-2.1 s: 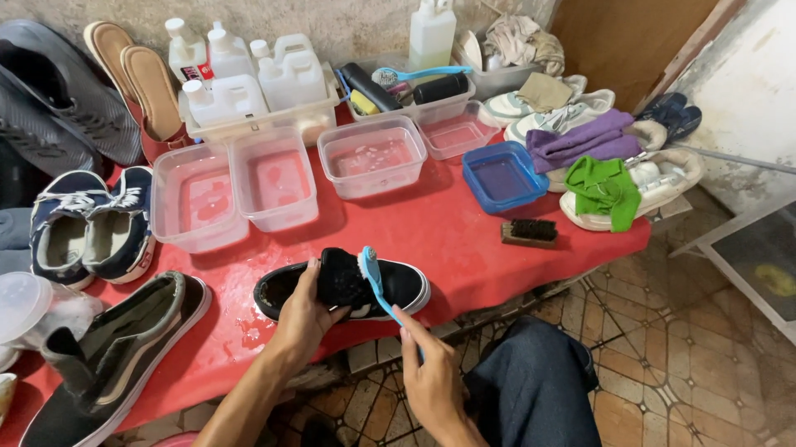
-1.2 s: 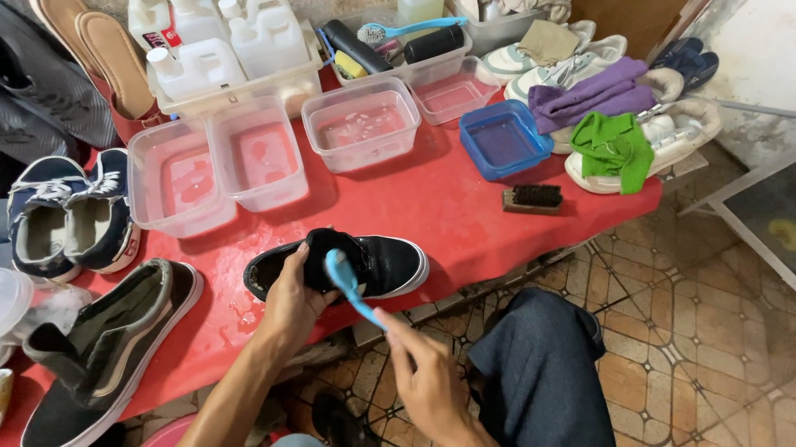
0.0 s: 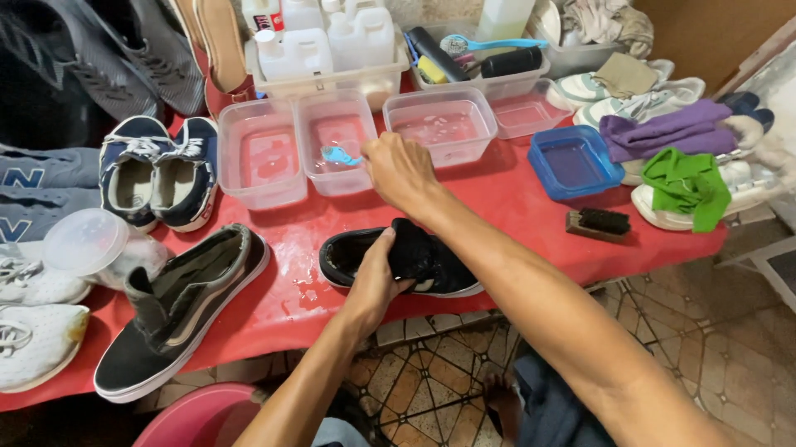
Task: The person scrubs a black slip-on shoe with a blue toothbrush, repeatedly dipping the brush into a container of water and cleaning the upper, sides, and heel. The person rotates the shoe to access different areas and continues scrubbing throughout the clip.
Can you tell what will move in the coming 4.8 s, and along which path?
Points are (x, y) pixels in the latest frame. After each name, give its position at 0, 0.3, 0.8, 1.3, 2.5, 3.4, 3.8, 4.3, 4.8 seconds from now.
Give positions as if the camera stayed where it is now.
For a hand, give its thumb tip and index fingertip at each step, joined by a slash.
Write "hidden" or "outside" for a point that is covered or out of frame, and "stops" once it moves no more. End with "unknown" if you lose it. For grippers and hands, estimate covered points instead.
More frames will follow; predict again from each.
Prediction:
light blue scrubbing brush: (356, 160) (356, 128) (390, 156) (461, 262) (428, 281) (453, 291) (426, 295) stops
right hand: (370, 153)/(378, 158) (378, 131)/(375, 128) (414, 175)/(405, 166) (490, 291)/(480, 263) (442, 303)/(427, 277) (453, 322)/(440, 296) (447, 317)/(431, 291) stops

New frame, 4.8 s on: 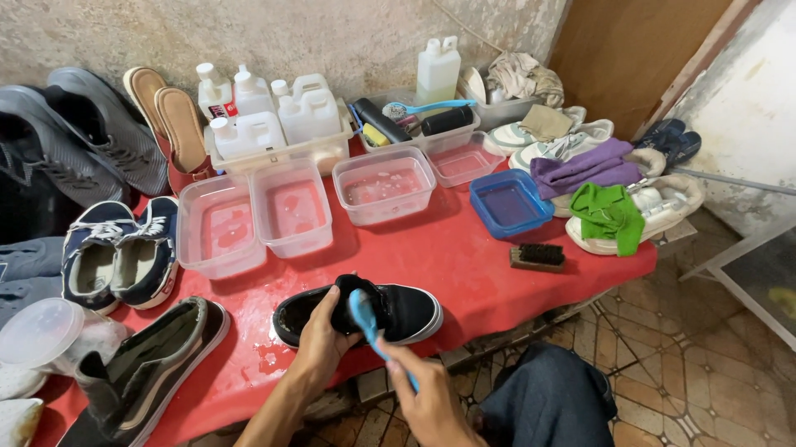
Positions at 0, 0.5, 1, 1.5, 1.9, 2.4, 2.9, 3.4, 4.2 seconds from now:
black canvas sneaker with white sole: (358, 314) (358, 317) (358, 313) (356, 314) (353, 315) (351, 321) (344, 323) (350, 322) (361, 312)
light blue scrubbing brush: (377, 341) (369, 353) (366, 319) (356, 343) (375, 341) (308, 225) (279, 218) (343, 250) (391, 320)
right hand: (393, 361)/(379, 338) (384, 370)/(368, 348) (374, 349)/(362, 327) (376, 372)/(359, 351) (391, 363)/(375, 342) (330, 238)/(327, 228) (300, 213)/(299, 215) (360, 267)/(347, 249) (410, 345)/(395, 322)

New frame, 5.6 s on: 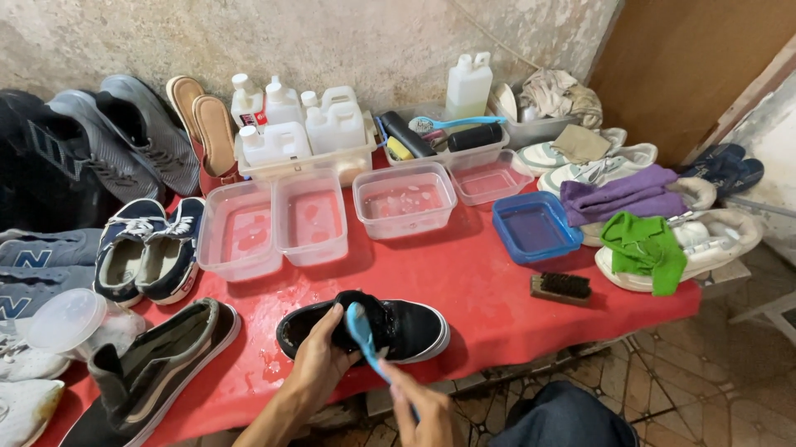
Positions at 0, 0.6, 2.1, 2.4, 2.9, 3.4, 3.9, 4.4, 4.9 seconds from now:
light blue scrubbing brush: (374, 359) (383, 337) (382, 344) (374, 357) (379, 372) (375, 363) (371, 354) (377, 366) (385, 368)
right hand: (399, 382)/(384, 354) (400, 374)/(382, 346) (414, 376)/(397, 352) (413, 378)/(398, 355) (411, 403)/(400, 371) unknown

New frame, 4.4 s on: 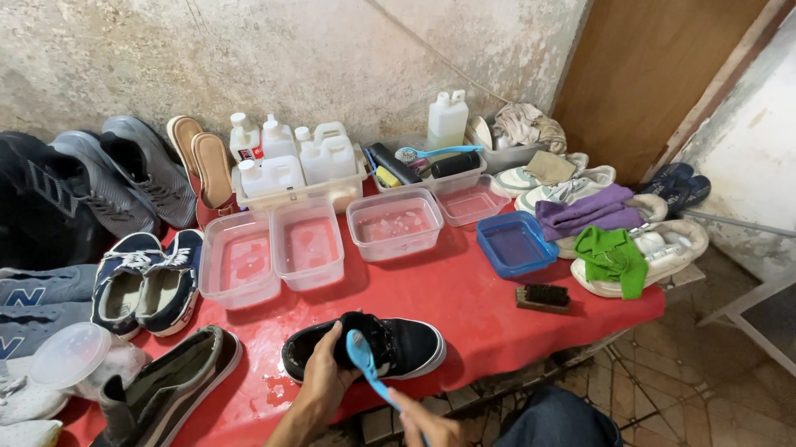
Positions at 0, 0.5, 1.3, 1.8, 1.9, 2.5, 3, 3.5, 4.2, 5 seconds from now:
black canvas sneaker with white sole: (364, 348) (362, 346) (364, 354) (347, 360) (333, 355) (283, 336) (279, 317) (299, 297) (303, 309) (294, 305)
light blue scrubbing brush: (378, 384) (385, 385) (448, 382) (406, 330) (397, 320) (346, 256) (293, 231) (325, 291) (334, 311) (336, 322)
left hand: (342, 325)/(359, 319) (342, 322)/(358, 316) (293, 392)/(313, 350) (300, 370)/(293, 355) (288, 369)/(284, 348) (272, 352)/(231, 303) (289, 335)/(195, 290) (306, 292)/(264, 253) (320, 313)/(274, 269) (308, 314)/(255, 271)
right hand: (412, 407)/(398, 381) (428, 401)/(411, 380) (467, 407)/(459, 402) unknown

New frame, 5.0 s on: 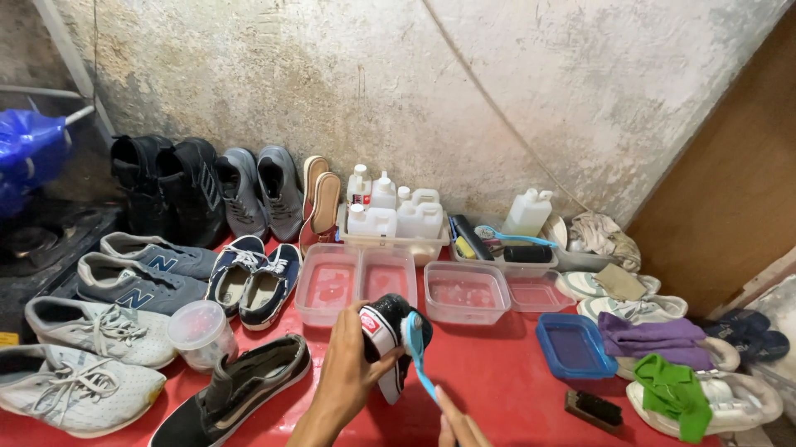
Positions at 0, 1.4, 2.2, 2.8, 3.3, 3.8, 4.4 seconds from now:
black canvas sneaker with white sole: (392, 343) (374, 338) (366, 341) (372, 346) (394, 346) stops
light blue scrubbing brush: (422, 369) (406, 406) (411, 296) (408, 272) (426, 367) (421, 350) (416, 369)
left hand: (400, 354)/(369, 305) (380, 330)/(346, 312) (364, 336)/(336, 308) (366, 325)/(345, 293) (385, 319)/(370, 299) (378, 323)/(366, 304) (377, 316)/(367, 303)
right hand: (452, 414)/(439, 391) (415, 410)/(407, 396) (423, 311)/(421, 306) (427, 282)/(417, 272) (452, 406)/(438, 382) (440, 389)/(431, 364) (441, 409)/(431, 387)

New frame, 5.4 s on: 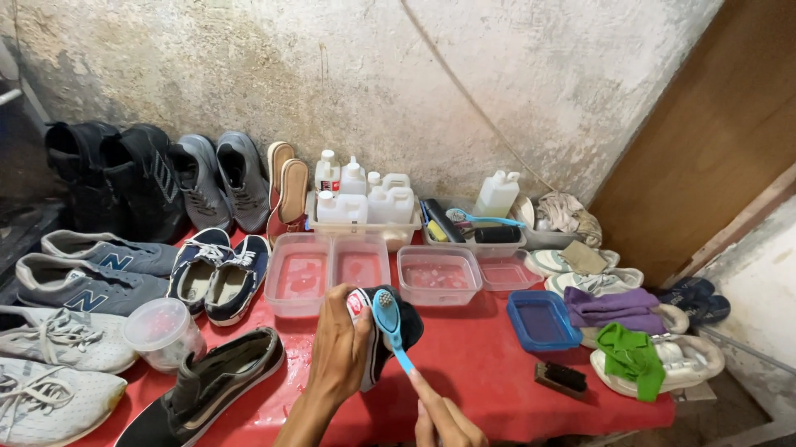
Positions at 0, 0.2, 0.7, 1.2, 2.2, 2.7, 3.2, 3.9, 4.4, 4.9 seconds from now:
black canvas sneaker with white sole: (382, 333) (383, 336) (377, 326) (380, 331) (356, 325) (363, 328) (336, 341) (331, 330) (338, 332) (350, 330)
light blue scrubbing brush: (400, 353) (396, 328) (402, 340) (399, 320) (382, 388) (405, 392) (380, 278) (353, 283) (361, 340) (370, 336)
left hand: (365, 308)/(355, 293) (369, 311)/(360, 294) (363, 306)/(350, 290) (373, 313)/(359, 291) (335, 304)/(320, 291) (341, 312)/(326, 299) (308, 338)/(294, 321) (317, 315)/(292, 296) (319, 320)/(302, 300) (333, 318)/(314, 300)
right hand: (433, 399)/(412, 373) (421, 372)/(409, 341) (426, 384)/(413, 352) (419, 366)/(408, 336) (392, 421)/(387, 399) (411, 413)/(405, 403) (390, 283)/(392, 281) (377, 304)/(365, 289) (380, 374)/(372, 351) (388, 370)/(382, 347)

